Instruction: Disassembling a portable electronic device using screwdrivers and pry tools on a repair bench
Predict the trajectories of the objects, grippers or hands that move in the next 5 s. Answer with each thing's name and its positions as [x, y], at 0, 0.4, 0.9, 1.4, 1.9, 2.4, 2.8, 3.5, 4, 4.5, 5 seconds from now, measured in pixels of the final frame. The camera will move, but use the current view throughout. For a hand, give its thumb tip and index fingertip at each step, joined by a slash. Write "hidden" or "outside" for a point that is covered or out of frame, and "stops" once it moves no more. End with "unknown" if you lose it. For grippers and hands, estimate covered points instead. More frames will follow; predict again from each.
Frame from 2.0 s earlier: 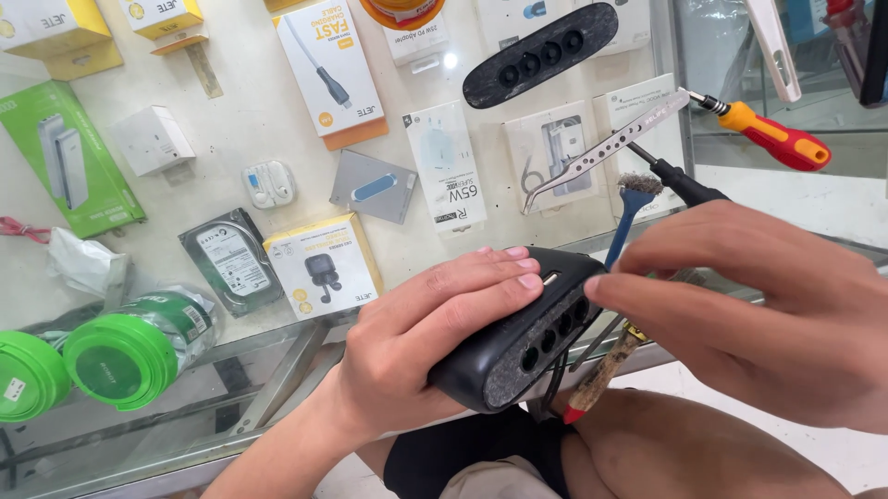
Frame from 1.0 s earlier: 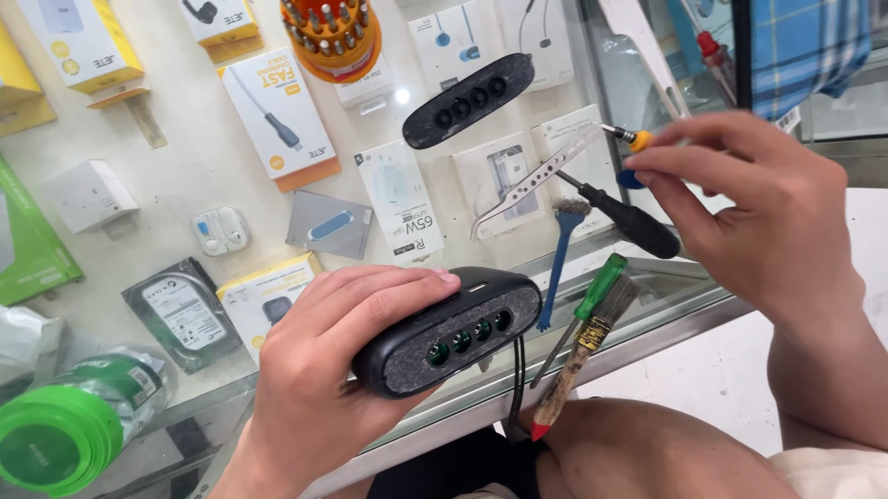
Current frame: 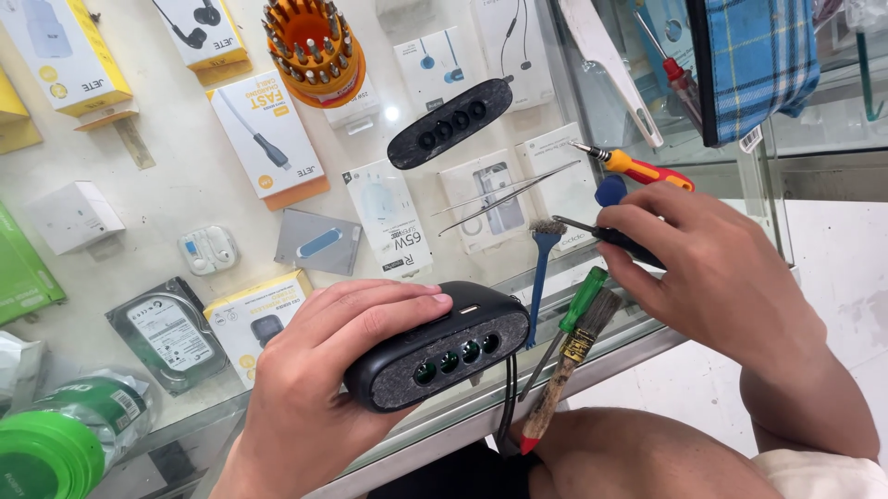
black oval portable device: [441, 345] [442, 345] [444, 358] [443, 366] [442, 362] [439, 361] stops
red and yellow screwdriver: [640, 169] [630, 165] [584, 332] [559, 333] [590, 61] outside [541, 123] [540, 78] outside [537, 258] [538, 319]
left hand: [428, 347]/[444, 307] [425, 351]/[450, 314] [436, 368]/[446, 324] [433, 370]/[445, 327] [440, 384]/[434, 325] [435, 387]/[433, 326] [440, 381]/[419, 314] [442, 382]/[421, 319] [443, 383]/[421, 320] [424, 379]/[429, 322] [433, 370]/[431, 319]
right hand: [607, 249]/[607, 223] [619, 163]/[628, 141] [550, 340]/[536, 325] [530, 341]/[531, 334] [531, 98]/[561, 37] outside [498, 154]/[507, 102] [508, 76]/[496, 31] outside [514, 285]/[501, 274] [546, 339]/[507, 312]

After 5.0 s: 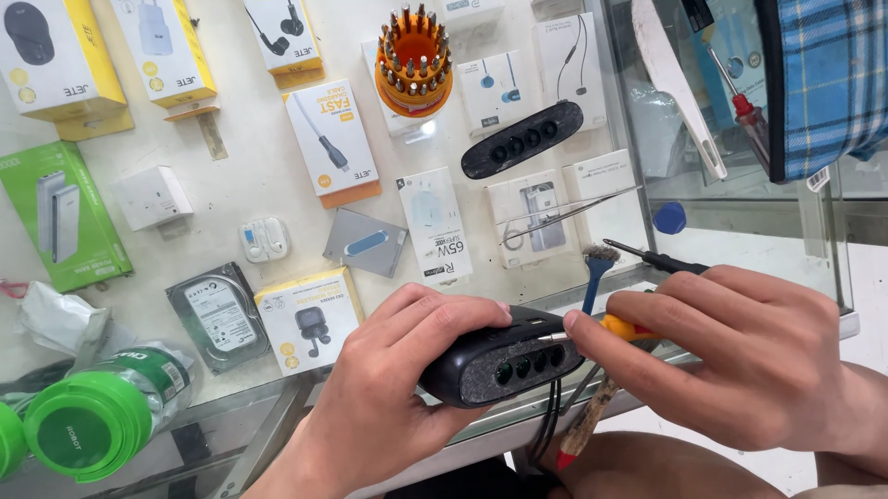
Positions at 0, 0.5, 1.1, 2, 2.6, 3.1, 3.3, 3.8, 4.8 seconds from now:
black oval portable device: [502, 358] [497, 372] [500, 383] [501, 399] [496, 397] [495, 397] [500, 406] [500, 400] [497, 374]
red and yellow screwdriver: [622, 327] [611, 346] [578, 342] [537, 374] [532, 374] [535, 377] [536, 386] [538, 382] [584, 302]
left hand: [494, 371]/[501, 322] [527, 393]/[494, 334] [533, 409]/[485, 347] [532, 428]/[487, 363] [526, 434]/[479, 361] [527, 438]/[477, 359] [526, 448]/[479, 368] [526, 442]/[482, 359] [520, 392]/[498, 331]
right hand: [613, 351]/[575, 323] [593, 381]/[573, 343] [574, 363]/[576, 343] [546, 349]/[592, 358] [540, 355]/[562, 366] [554, 351]/[567, 358] [538, 377]/[554, 379] [538, 376]/[559, 376] [554, 326]/[582, 329]

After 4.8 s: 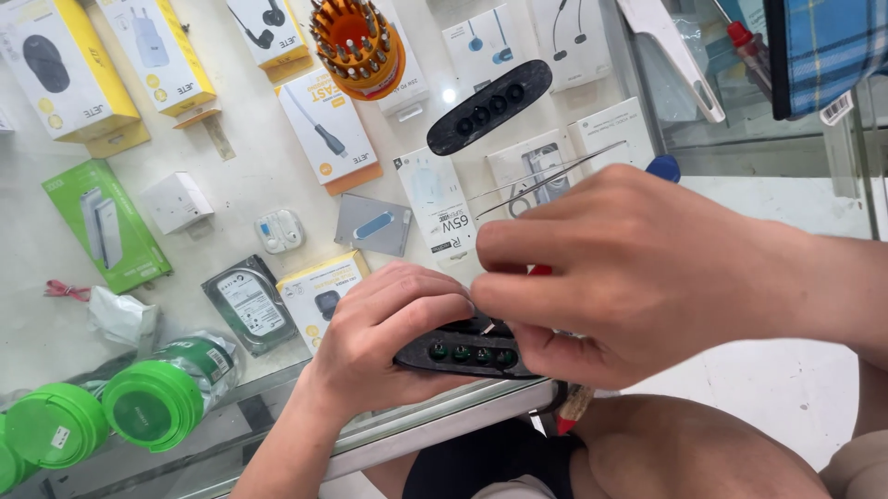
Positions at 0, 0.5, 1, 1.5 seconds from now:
black oval portable device: [469, 349] [470, 361] [488, 340] [484, 340]
red and yellow screwdriver: [538, 274] [483, 293] [506, 239] [513, 238]
left hand: [491, 367]/[469, 307] [471, 381]/[479, 341] [476, 383]/[503, 311] [477, 381]/[504, 310]
right hand: [507, 301]/[539, 302] [410, 292]/[418, 283] [615, 67]/[597, 61] [672, 173]/[673, 150]

